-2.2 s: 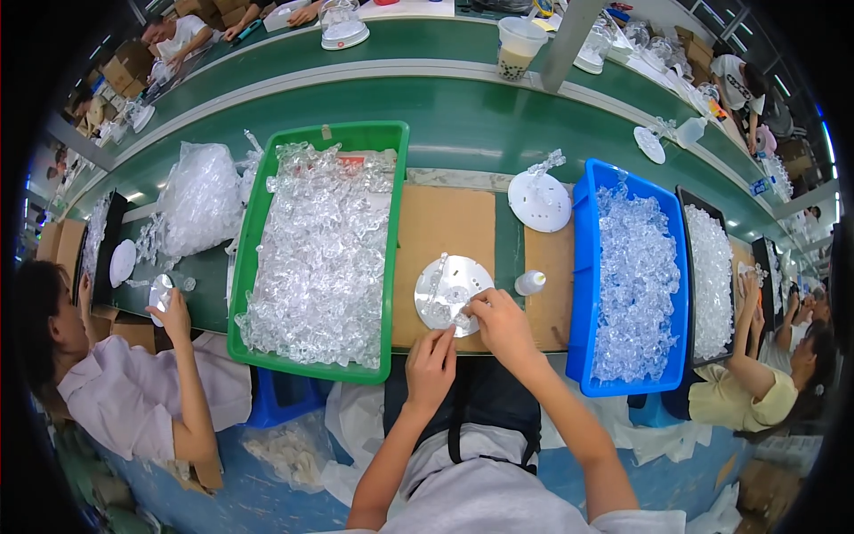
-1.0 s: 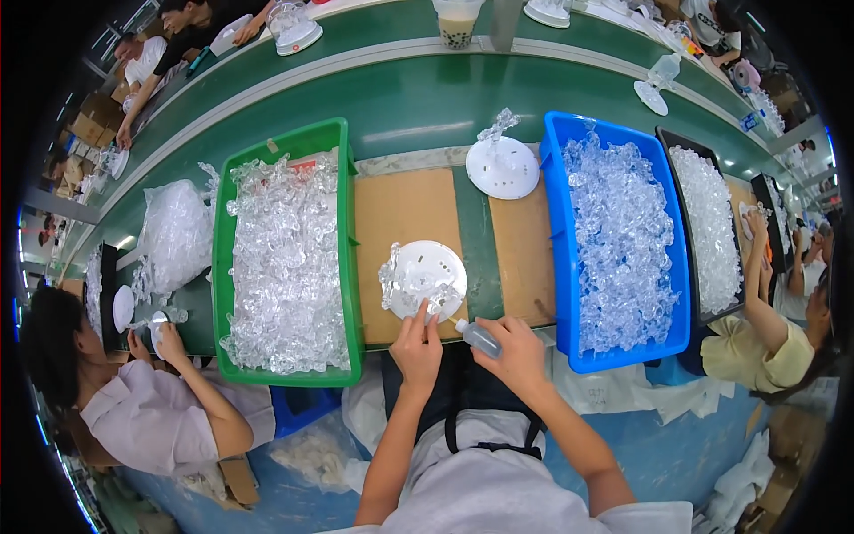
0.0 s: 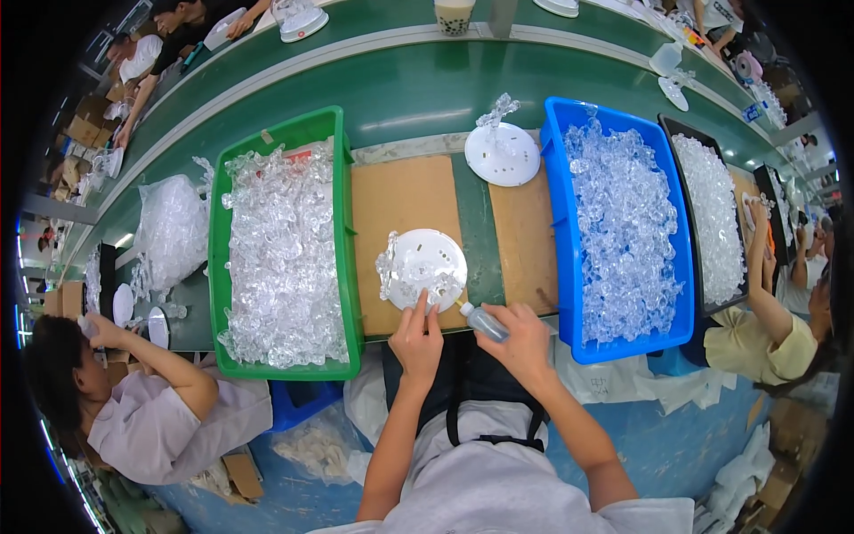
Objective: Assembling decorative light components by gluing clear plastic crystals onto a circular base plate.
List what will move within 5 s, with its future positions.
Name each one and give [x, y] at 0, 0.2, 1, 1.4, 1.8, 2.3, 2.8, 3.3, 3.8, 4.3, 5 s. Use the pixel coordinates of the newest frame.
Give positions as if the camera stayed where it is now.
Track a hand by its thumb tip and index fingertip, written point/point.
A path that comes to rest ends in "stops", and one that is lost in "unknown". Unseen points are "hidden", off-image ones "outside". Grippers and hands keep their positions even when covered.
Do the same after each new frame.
white round base plate with clear cross: [427, 270] [429, 269] [428, 269] [429, 270] [426, 270] [423, 270] [380, 148] [441, 87] stops
white round base plate with clear cross: [502, 154] [502, 154] [502, 154] [502, 154] [502, 154] [502, 154] [502, 154] [500, 155] [417, 217] stops
small translucent glue bottle: [486, 322] [483, 323] [451, 333] [449, 333] [505, 259] stops
clear plastic crystal figurine: hidden hidden hidden hidden hidden hidden hidden hidden hidden [296, 255] [463, 293]
left hand: [433, 307]/[425, 289] [434, 307]/[427, 289] [414, 296]/[403, 276] [413, 297]/[402, 277] [415, 298]/[404, 278] [412, 323]/[406, 308] [420, 328]/[418, 310] [423, 336]/[420, 319] [316, 216]/[313, 202] [307, 253]/[304, 243] [419, 271]/[417, 249]
right hand: [483, 332]/[489, 307] [480, 333]/[486, 308] [445, 343]/[457, 325] [446, 343]/[455, 325] [486, 277]/[507, 253] [504, 285]/[509, 244] [405, 109]/[389, 104] [504, 131]/[492, 121] [464, 232]/[431, 201] [451, 345]/[442, 315] [463, 291]/[464, 275]

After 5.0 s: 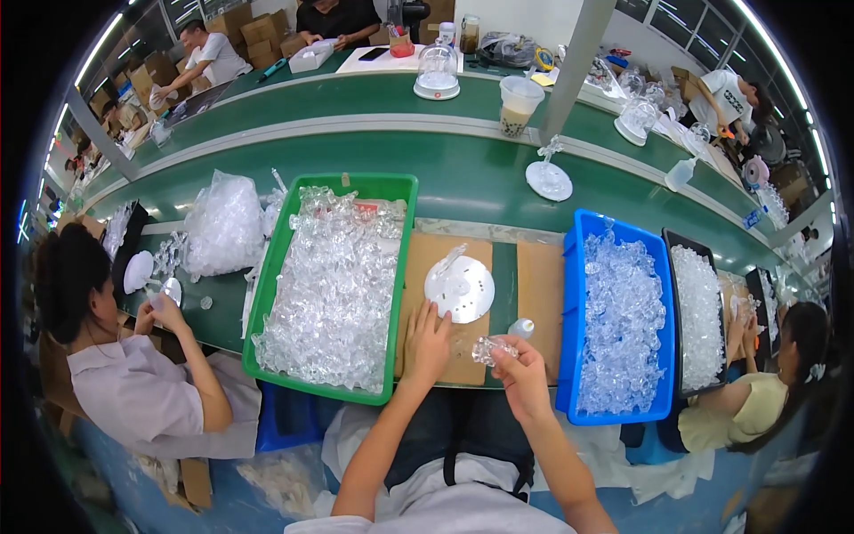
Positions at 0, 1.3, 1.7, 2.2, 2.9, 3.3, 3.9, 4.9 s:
white round base plate with clear cross: [459, 288] [450, 316] [450, 317] [453, 316] [458, 315] [455, 316] [469, 313] [473, 313]
clear plastic crystal figurine: [491, 351] [439, 335] [444, 330] [446, 331] [452, 331] [454, 329] [492, 328] [497, 328]
left hand: [446, 332]/[448, 312] [455, 373]/[453, 353] [452, 374]/[450, 350] [453, 375]/[454, 353] [457, 375]/[456, 356] [453, 368]/[449, 346] [459, 347]/[441, 318] [468, 345]/[465, 325]
right hand: [493, 348]/[493, 337] [436, 336]/[446, 329] [440, 333]/[450, 325] [440, 336]/[450, 324] [444, 337]/[454, 327] [445, 334]/[458, 323] [485, 334]/[487, 321] [486, 336]/[490, 323]

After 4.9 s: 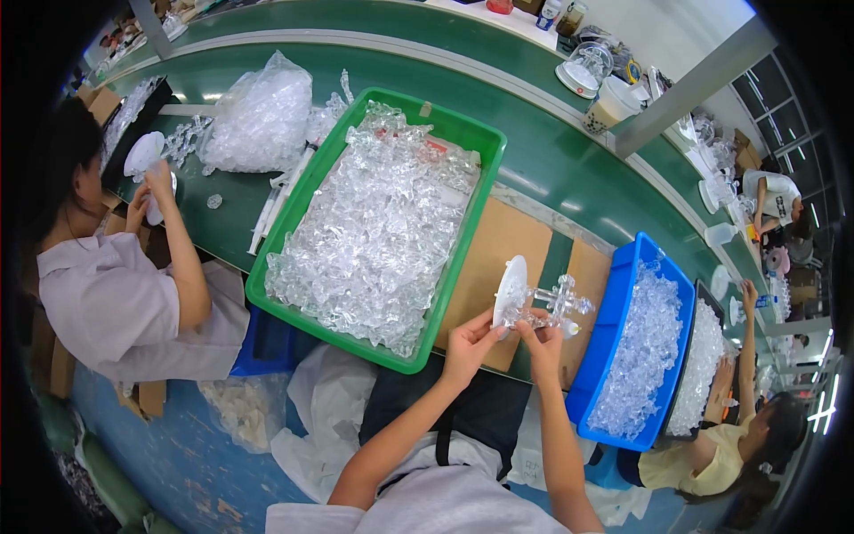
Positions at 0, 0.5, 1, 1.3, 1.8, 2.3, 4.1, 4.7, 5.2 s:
white round base plate with clear cross: [511, 295] [512, 296] [504, 298] [499, 299] [481, 289] stops
small translucent glue bottle: [567, 327] [567, 327] [567, 327] [567, 327] [567, 327] [567, 327] [567, 327] [519, 359] [513, 355]
clear plastic crystal figurine: [530, 318] [529, 317] [519, 320] [510, 320] [466, 302] stops
small clear plastic crystal: hidden hidden hidden hidden hidden [623, 296] [488, 311] stops
left hand: [502, 328]/[503, 305] [502, 328]/[504, 309] [491, 326]/[492, 308] [483, 324]/[486, 307] [473, 359]/[465, 321] [470, 356]/[464, 320] [473, 330]/[475, 309] stops
right hand: [519, 323]/[525, 311] [517, 321]/[525, 309] [504, 324]/[517, 315] [497, 319]/[507, 314] [466, 315]/[477, 294] [618, 309]/[621, 297] [542, 335]/[567, 327] [511, 368]/[519, 347] [505, 365]/[513, 346]

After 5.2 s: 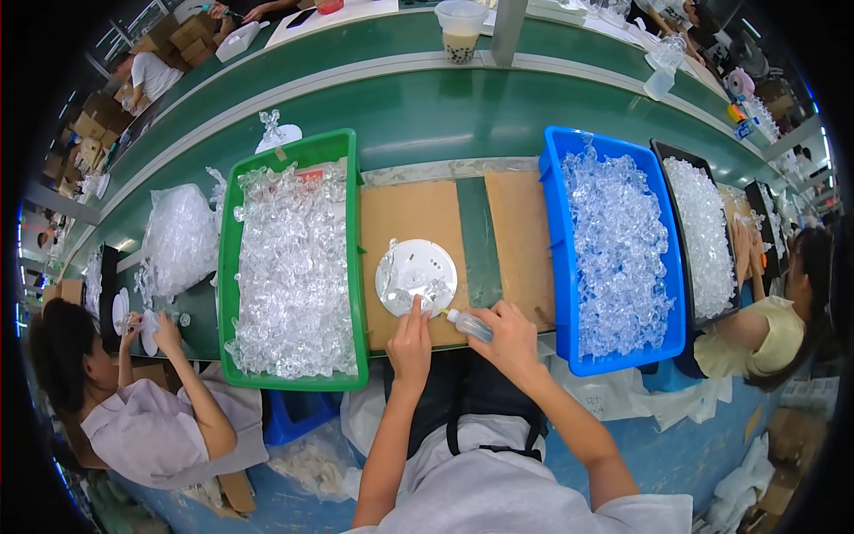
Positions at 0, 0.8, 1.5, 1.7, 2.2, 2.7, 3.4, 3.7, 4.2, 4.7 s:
white round base plate with clear cross: [416, 278] [417, 277] [418, 277] [418, 277] [418, 278] [417, 277] [424, 277] [410, 282] [487, 98] [487, 98]
white round base plate with clear cross: [279, 140] [279, 140] [279, 140] [279, 140] [279, 140] [279, 140] [279, 140] [279, 140] [468, 112] [441, 168]
small translucent glue bottle: [471, 324] [476, 322] [472, 336] [455, 342] [444, 335] [484, 295] [504, 260] stops
right hand: [475, 334]/[473, 314] [479, 330]/[480, 311] [466, 347]/[475, 325] [451, 353]/[460, 332] [442, 345]/[452, 329] [476, 313]/[492, 290] [501, 302]/[507, 273] [409, 259]/[395, 259] [456, 72]/[465, 54] [474, 132]/[467, 119]

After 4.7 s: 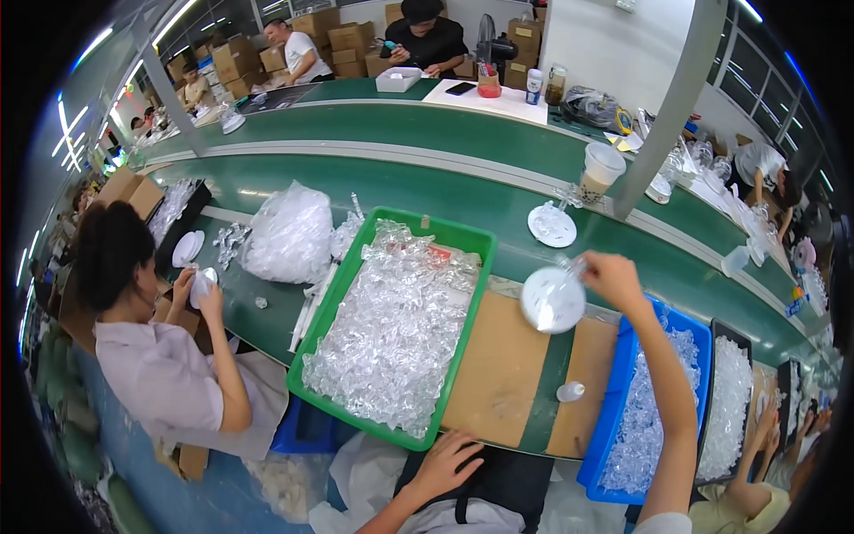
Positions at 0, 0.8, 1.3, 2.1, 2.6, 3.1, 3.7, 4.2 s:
white round base plate with clear cross: [552, 299] [511, 363] [511, 363] [503, 384] stops
clear plastic crystal figurine: hidden [413, 325] [527, 431] [500, 400] [499, 391] [493, 393] [483, 391] [479, 393]
left hand: [476, 463]/[481, 445] [419, 349]/[411, 322] [501, 438]/[500, 406] [486, 433]/[492, 413] [489, 438]/[496, 416] [489, 435]/[494, 410] stops
right hand: [586, 278]/[584, 264] [578, 442]/[576, 416] [520, 436]/[525, 419] [495, 401]/[507, 395] [492, 389]/[505, 386] [485, 389]/[500, 388] [626, 421]/[634, 405] [647, 430]/[648, 418]

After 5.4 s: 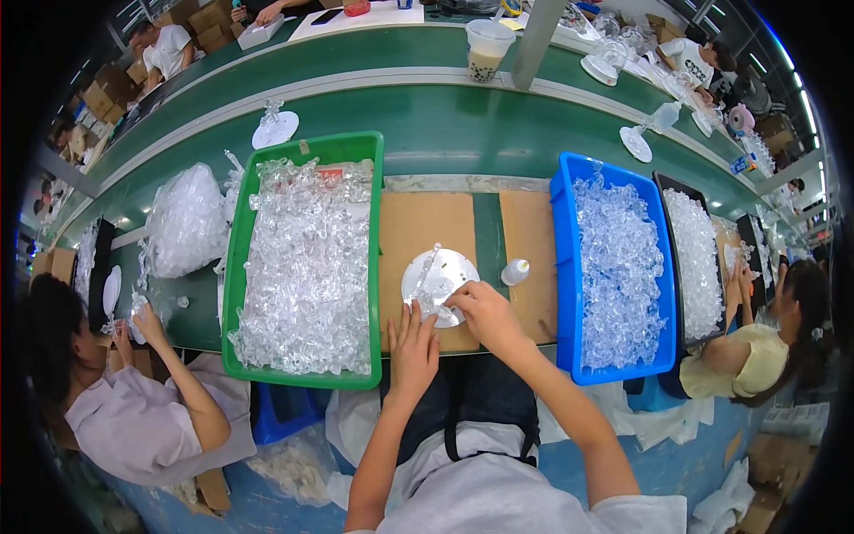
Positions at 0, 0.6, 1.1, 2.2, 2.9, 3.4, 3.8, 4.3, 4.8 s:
small translucent glue bottle: [514, 272] [514, 272] [490, 348] [484, 341] [471, 356] [450, 346] [453, 351] [521, 268] [525, 260]
left hand: [436, 337]/[432, 318] [442, 324]/[436, 305] [438, 324]/[431, 305] [435, 324]/[430, 307] [432, 324]/[426, 307] [422, 304]/[415, 287] [424, 306]/[416, 289] [429, 313]/[418, 295] [433, 364]/[433, 345]
right hand: [463, 307]/[451, 302] [512, 288]/[530, 273] [485, 360]/[496, 337] [479, 352]/[490, 337] [465, 365]/[479, 349] [443, 357]/[457, 344] [448, 359]/[462, 344] [509, 279]/[533, 263] [447, 257]/[426, 244]

